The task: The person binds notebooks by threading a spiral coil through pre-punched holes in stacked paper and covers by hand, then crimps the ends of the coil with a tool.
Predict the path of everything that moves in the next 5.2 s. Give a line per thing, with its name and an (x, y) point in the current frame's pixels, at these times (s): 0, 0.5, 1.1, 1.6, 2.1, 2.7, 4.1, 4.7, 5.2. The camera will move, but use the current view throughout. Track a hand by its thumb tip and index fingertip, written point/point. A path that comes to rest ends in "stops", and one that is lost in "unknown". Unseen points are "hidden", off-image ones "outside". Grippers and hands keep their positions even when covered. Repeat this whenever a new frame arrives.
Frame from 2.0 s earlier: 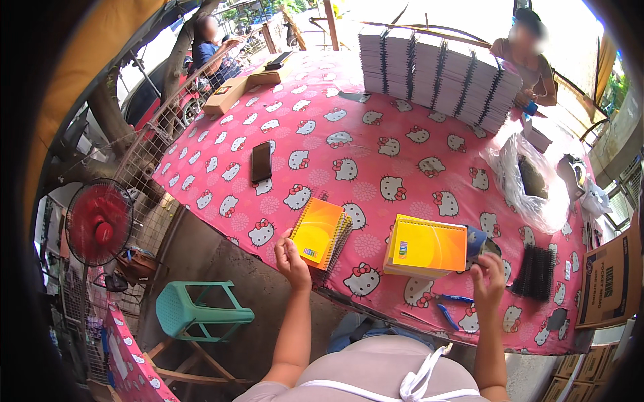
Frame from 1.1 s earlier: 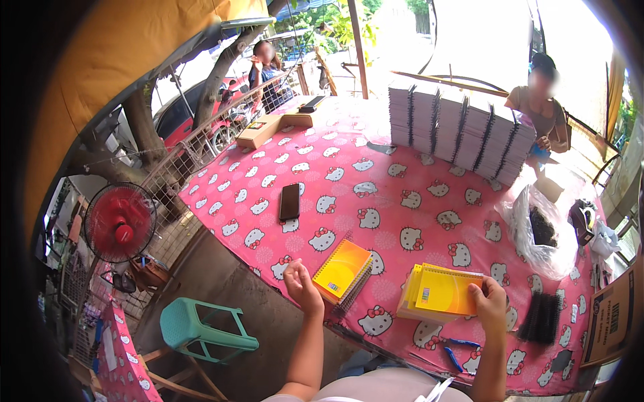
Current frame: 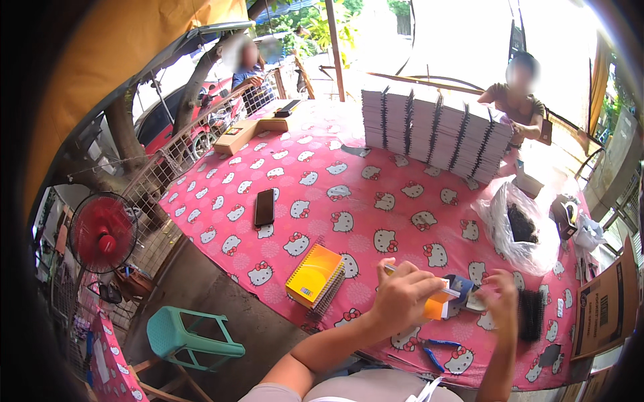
yellow-orange notebook: (428, 290) (424, 288) (425, 292) (423, 290) (429, 290) (427, 296) (404, 291) (308, 336) (284, 339)
blue slipper: (466, 292) (466, 292) (466, 292) (466, 292) (469, 284) (464, 255) hidden (466, 296) (466, 296)
black spiral coil: hidden (511, 313) (478, 298) (462, 297) (478, 306) (455, 297) (411, 274) (353, 303) (295, 325)
left hand: (433, 292)/(442, 285) (435, 291)/(438, 282) (442, 295)/(438, 286) (438, 296)/(439, 284) (440, 298)/(442, 285) (428, 288)/(425, 265) (401, 280)/(404, 265) (313, 308)/(337, 299) (295, 333)/(290, 321)
right hand: (482, 292)/(495, 281) (515, 294)/(522, 293) (464, 297)/(471, 281) (455, 296)/(463, 288) (471, 305)/(485, 287) (469, 266)/(475, 251) (407, 304)/(419, 277) (311, 320)/(302, 307) (300, 326)/(303, 329)

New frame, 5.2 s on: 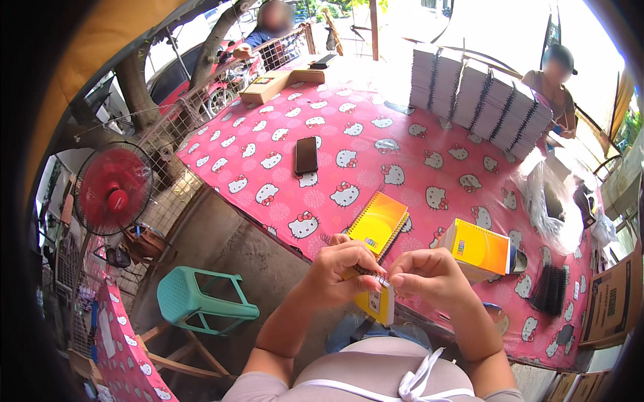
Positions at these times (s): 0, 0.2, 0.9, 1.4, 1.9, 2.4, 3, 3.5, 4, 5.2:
yellow-orange notebook: (373, 296) (343, 272) (371, 223) (377, 228) stops
yellow-orange notebook: (481, 247) (481, 247) (481, 247) (481, 247) (481, 247) (499, 252) (496, 248) stops
black spiral coil: (380, 279) (377, 275) (385, 238) (390, 242) (395, 236) stops
black spiral coil: hidden hidden hidden hidden hidden hidden hidden hidden (532, 256) (517, 253)
left hand: (385, 288)/(376, 275) (380, 280)/(372, 271) (328, 220)/(342, 209) (336, 229)/(347, 233) (374, 223)/(369, 209) (473, 254)/(486, 219) (501, 248)/(501, 242) (502, 245)/(502, 239) (508, 250)/(506, 240) (513, 257)/(509, 245)
right hand: (394, 278)/(394, 282) (383, 273)/(386, 278) (393, 201)/(399, 192) (413, 198)/(403, 206) (505, 247)/(517, 240) (502, 258)/(515, 255) (544, 258)/(552, 260) (539, 279)/(546, 279) (537, 260)/(540, 252) (523, 258)/(522, 248)

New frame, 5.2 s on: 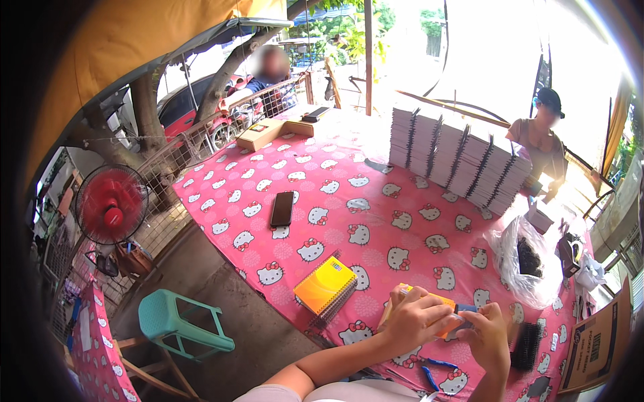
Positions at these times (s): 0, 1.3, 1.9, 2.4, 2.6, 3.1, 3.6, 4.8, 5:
yellow-orange notebook: (433, 316) (431, 315) (445, 310) (443, 311) (441, 306) (447, 307) (440, 308) (432, 313) (428, 316)
blue slipper: (466, 316) (466, 316) (529, 305) (475, 281) (472, 275) (471, 273) (481, 311) stops
blue-handled pliers: (433, 370) (433, 370) (433, 370) (433, 370) (433, 370) (433, 370) (433, 370) (445, 361) (438, 366)
black spiral coil: (463, 318) (452, 325) (482, 323) (473, 311) (467, 303) (459, 299) (452, 300) (444, 324) (442, 327)
left hand: (454, 322)/(451, 310) (435, 321)/(445, 307) (449, 310)/(450, 294) (445, 298)/(444, 280) (439, 291)/(436, 271) (422, 293)/(426, 277) (423, 298)/(427, 281) (432, 344)/(433, 332) (428, 347)/(434, 338)
right hand: (469, 323)/(469, 312) (472, 314)/(475, 307) (494, 298)/(499, 288) (480, 295)/(482, 271) (478, 288)/(478, 264) (466, 290)/(466, 267) (497, 306)/(507, 295) (439, 371)/(456, 349) (441, 374)/(440, 365)

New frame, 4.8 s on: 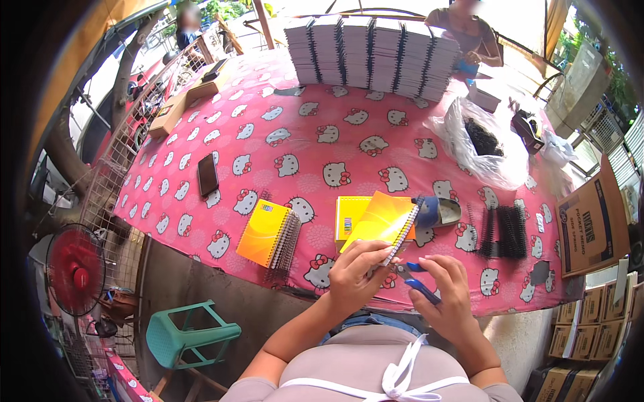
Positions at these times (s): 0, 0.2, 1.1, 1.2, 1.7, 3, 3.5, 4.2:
yellow-orange notebook: (380, 227) (376, 231) (258, 234) stops
yellow-orange notebook: (357, 218) (357, 218) (392, 212) (404, 214) (371, 223) (382, 219) (384, 220) (389, 218)
blue slipper: (435, 212) (435, 212) (435, 212) (435, 212) (435, 212) (435, 212) (435, 212) (429, 200)
black spiral coil: (401, 234) (401, 238) (275, 238) stops
black spiral coil: hidden hidden hidden hidden hidden (420, 218) (421, 217) (444, 223)
left hand: (394, 262)/(389, 250) (392, 266)/(392, 256) (233, 242)/(224, 234) (241, 236)/(225, 222) (389, 220)/(387, 210) (390, 221)/(394, 207) (393, 223)/(395, 213) (397, 222)/(395, 205)
right hand: (415, 291)/(425, 261) (420, 293)/(415, 282) (408, 212)/(414, 204) (419, 211)/(426, 203) (416, 217)/(424, 204) (416, 224)/(422, 210) (415, 219)/(420, 212) (435, 215)/(441, 200)

